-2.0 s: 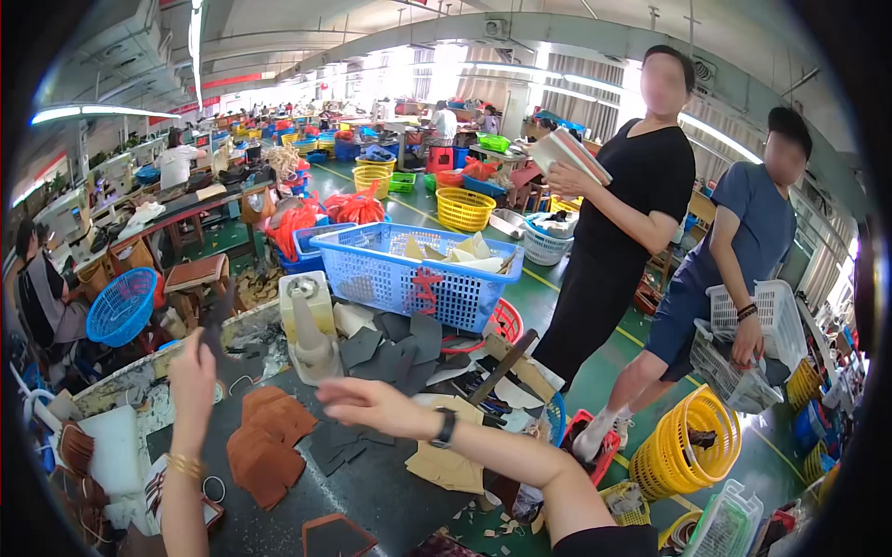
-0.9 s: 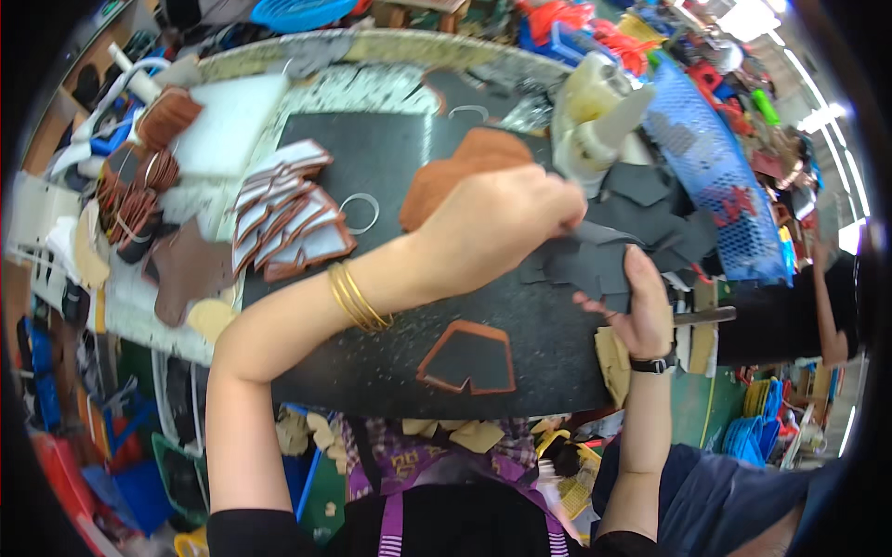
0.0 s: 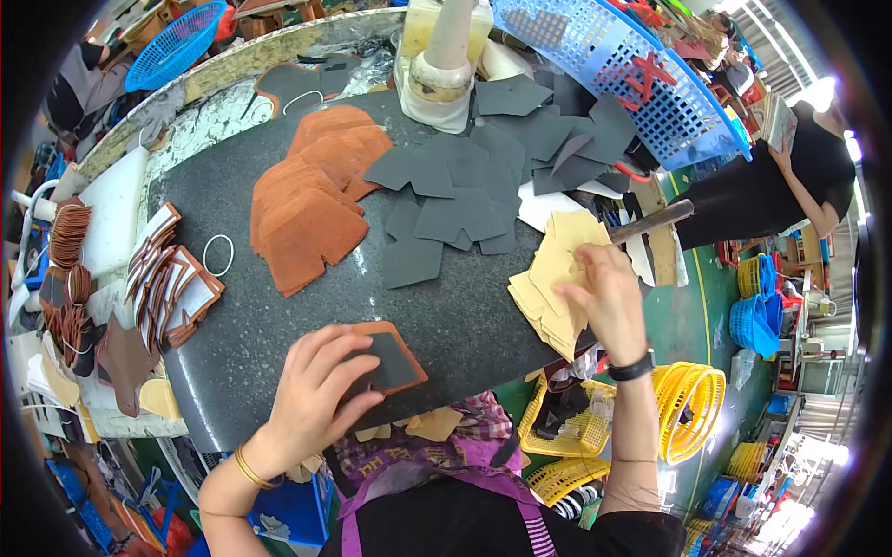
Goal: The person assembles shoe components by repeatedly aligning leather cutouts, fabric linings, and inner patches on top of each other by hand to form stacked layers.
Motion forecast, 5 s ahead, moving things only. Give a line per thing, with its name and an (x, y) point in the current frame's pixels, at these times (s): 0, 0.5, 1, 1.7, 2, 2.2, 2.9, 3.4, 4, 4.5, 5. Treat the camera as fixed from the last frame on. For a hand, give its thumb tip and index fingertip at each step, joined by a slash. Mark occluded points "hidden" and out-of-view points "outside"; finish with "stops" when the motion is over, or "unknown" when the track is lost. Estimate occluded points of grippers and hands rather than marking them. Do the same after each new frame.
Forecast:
dark grey lining piece: (411, 168) (411, 168) (411, 168) (411, 168) (411, 168) (411, 168) (411, 168) (411, 168) (411, 168) (400, 175) (365, 303)
white adhesive patch: hidden (571, 245) (545, 328) (428, 447) (383, 461) (374, 476) (373, 412) (376, 362) (392, 383) stops
brown leather cutout: hidden hidden hidden hidden hidden hidden (307, 240) (307, 240) (307, 233) (357, 350) (345, 321)
left hand: (372, 399)/(371, 366) (495, 347)/(504, 330) (499, 347)/(487, 356) (395, 449)/(387, 456) (352, 432)/(388, 410) (328, 436)/(349, 433) (358, 428)/(341, 426) (357, 371)/(341, 381) (284, 256)/(266, 225) (328, 320)/(305, 295) (329, 301)/(330, 311)
right hand: (573, 276)/(580, 260) (543, 288)/(558, 248) (565, 317)/(573, 291) (411, 425)/(374, 393) (382, 448)/(350, 435) (376, 466)/(356, 447) (414, 415)/(416, 394) (411, 356)/(403, 306) (394, 329)/(399, 323) (442, 194)/(421, 171) (385, 287)/(379, 267)

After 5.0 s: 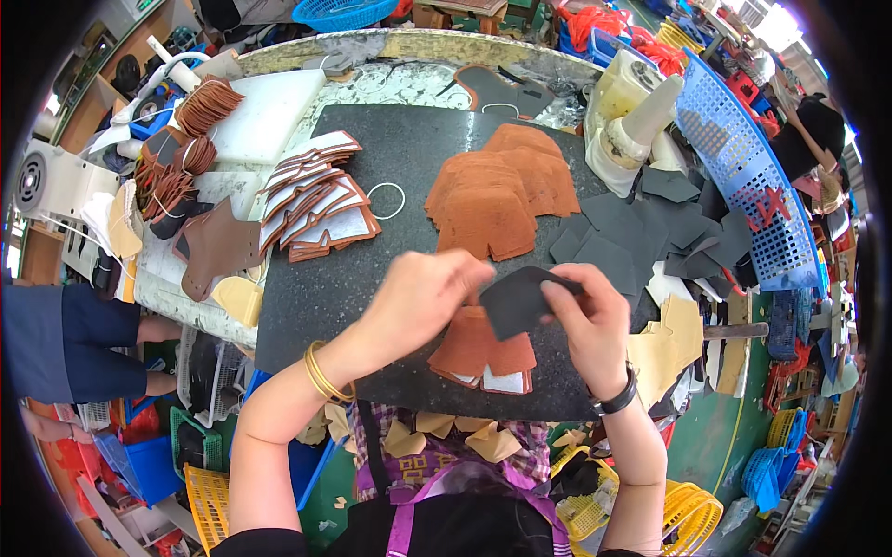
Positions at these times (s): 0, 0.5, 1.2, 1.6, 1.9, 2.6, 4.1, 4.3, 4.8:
dark grey lining piece: (524, 299) (493, 338) (486, 341) (486, 343) (487, 340) hidden (481, 349) stops
white adhesive patch: hidden hidden hidden hidden hidden (663, 348) (504, 446) (531, 458) (535, 407)
left hand: (490, 284)/(481, 294) (474, 336)/(453, 345) (459, 343)/(433, 349) (458, 345)/(432, 350) (463, 343)/(434, 349) (542, 391)/(561, 344) (517, 431)/(504, 457) (505, 451)/(503, 457) (463, 414)/(442, 432)
right hand: (545, 294)/(546, 274) (528, 344)/(541, 300) (519, 347)/(528, 300) (512, 352)/(523, 302) (512, 347)/(520, 300) (649, 361)/(661, 350) (527, 426)/(521, 410) (521, 437)/(510, 425) (548, 422)/(547, 409)

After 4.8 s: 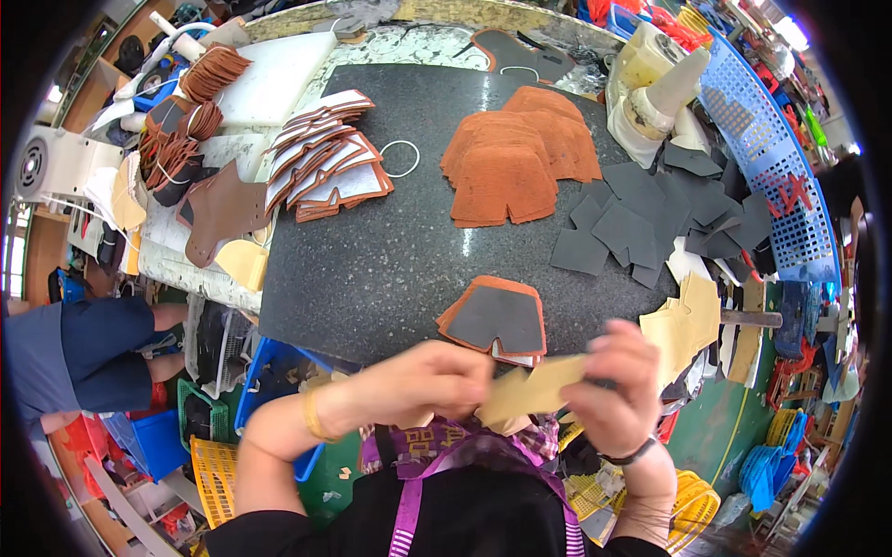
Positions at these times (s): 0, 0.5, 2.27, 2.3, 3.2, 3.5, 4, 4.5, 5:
white adhesive patch: (552, 383) (524, 410) (500, 313) (500, 313) (520, 337) stops
brown leather cutout: hidden hidden (502, 192) (502, 192) (503, 264) (506, 303) (508, 271) stops
dark grey lining piece: hidden hidden hidden hidden (620, 230) (617, 236) (521, 292) (506, 303) (504, 304)
left hand: (474, 388)/(452, 406) (487, 416)/(492, 402) (473, 319)/(454, 314) (472, 320)/(455, 314) (465, 261)/(470, 223) (479, 308)/(487, 267) (493, 284)/(474, 290) (477, 298)/(459, 308) (477, 295)/(459, 307)
right hand: (562, 400)/(563, 386) (555, 391)/(554, 372) (527, 339)/(538, 290) (527, 340)/(538, 290) (607, 266)/(613, 237) (619, 252)/(631, 218) (551, 312)/(552, 282) (535, 324)/(550, 289) (531, 326)/(547, 288)

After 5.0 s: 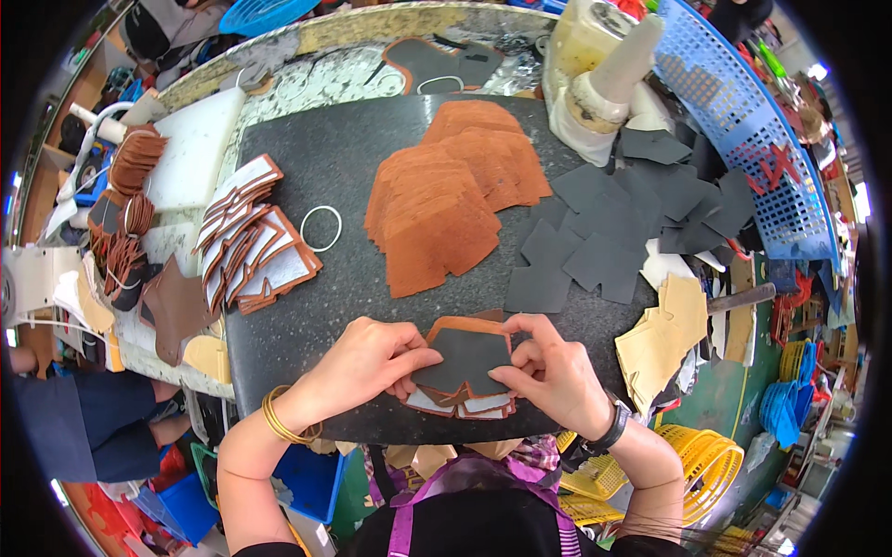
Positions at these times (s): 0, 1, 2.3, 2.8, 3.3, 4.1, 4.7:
brown leather cutout: (467, 324) (467, 324) (467, 324) (467, 324) (467, 324) (467, 324) (476, 356)
white adhesive patch: hidden (646, 343) (473, 444) (506, 453) (472, 367) (463, 366) (469, 385)
brown leather cutout with dark underside: hidden hidden (486, 318) (486, 318) (486, 318) (478, 328) (472, 335)
tan backing paper: hidden hidden hidden (457, 462) (434, 458) stops
left hand: (434, 356)/(420, 367) (542, 427)/(545, 415) (468, 423)/(461, 442) (420, 470)/(397, 479) (433, 370)/(419, 372) (433, 371)/(416, 370) (441, 382)/(431, 358)
right hand: (497, 374)/(508, 331) (656, 354)/(654, 339) (533, 428)/(532, 424) (548, 460)/(545, 468) (506, 368)/(511, 346) (494, 366)/(496, 316) (495, 323)/(496, 316)

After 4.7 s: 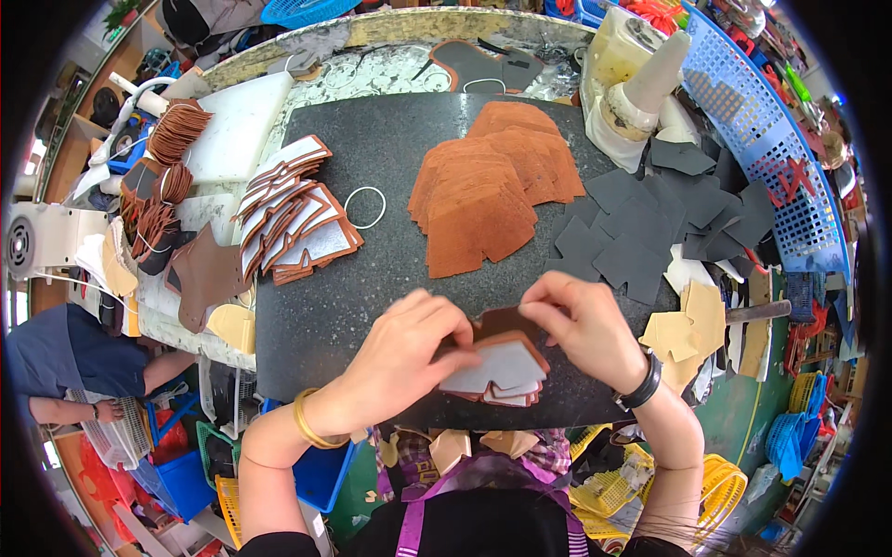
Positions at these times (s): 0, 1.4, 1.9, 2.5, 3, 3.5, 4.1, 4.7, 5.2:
brown leather cutout: (507, 340) (451, 333) hidden hidden hidden hidden hidden hidden hidden
white adhesive patch: (498, 369) (424, 380) hidden hidden hidden hidden hidden hidden hidden
brown leather cutout with dark underside: (503, 322) (504, 297) (472, 371) (495, 338) stops
dark grey lining piece: hidden hidden hidden (628, 250) (587, 311) (486, 373) (493, 375) (501, 380) hidden
white adhesive patch: hidden hidden hidden hidden hidden hidden hidden (667, 348) (576, 354)
left hand: (470, 365)/(463, 339) (409, 339)/(412, 311) (417, 305)/(411, 284) (549, 328)/(553, 295) (565, 316)/(544, 299) (471, 357)/(445, 356) (470, 365)/(438, 359) (484, 351)/(462, 348) (551, 378)/(540, 399)
right hand: (526, 311)/(527, 306) (521, 314)/(540, 263) (480, 396)/(474, 324) (617, 279)/(637, 254) (601, 325)/(599, 304) (522, 382)/(530, 344) (513, 386)/(524, 343) (674, 334)/(684, 318) (578, 404)/(573, 393)

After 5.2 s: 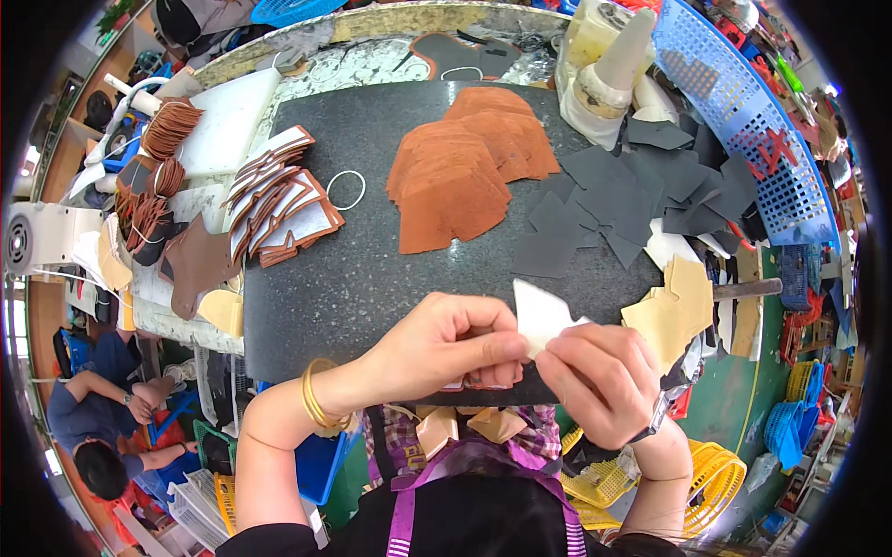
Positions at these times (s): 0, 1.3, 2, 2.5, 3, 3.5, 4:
white adhesive patch: (544, 316) (475, 355) (475, 350) (463, 352) (463, 352) (463, 352) hidden
brown leather cutout: hidden hidden (447, 216) (440, 217) (452, 238) (465, 352) (465, 317)
dark grey lining piece: hidden hidden hidden hidden (549, 210) (525, 287) (451, 357)
left hand: (521, 343)/(513, 366) (444, 352)/(428, 352) (451, 353)/(423, 352) (412, 213)/(403, 189) (423, 228)/(416, 210) (447, 332)/(442, 308) (430, 347)/(416, 348)
right hand: (554, 372)/(546, 358) (512, 360)/(513, 306) (506, 355)/(507, 314) (557, 253)/(570, 235) (554, 228)/(559, 209) (542, 288)/(529, 261) (485, 359)/(490, 322)

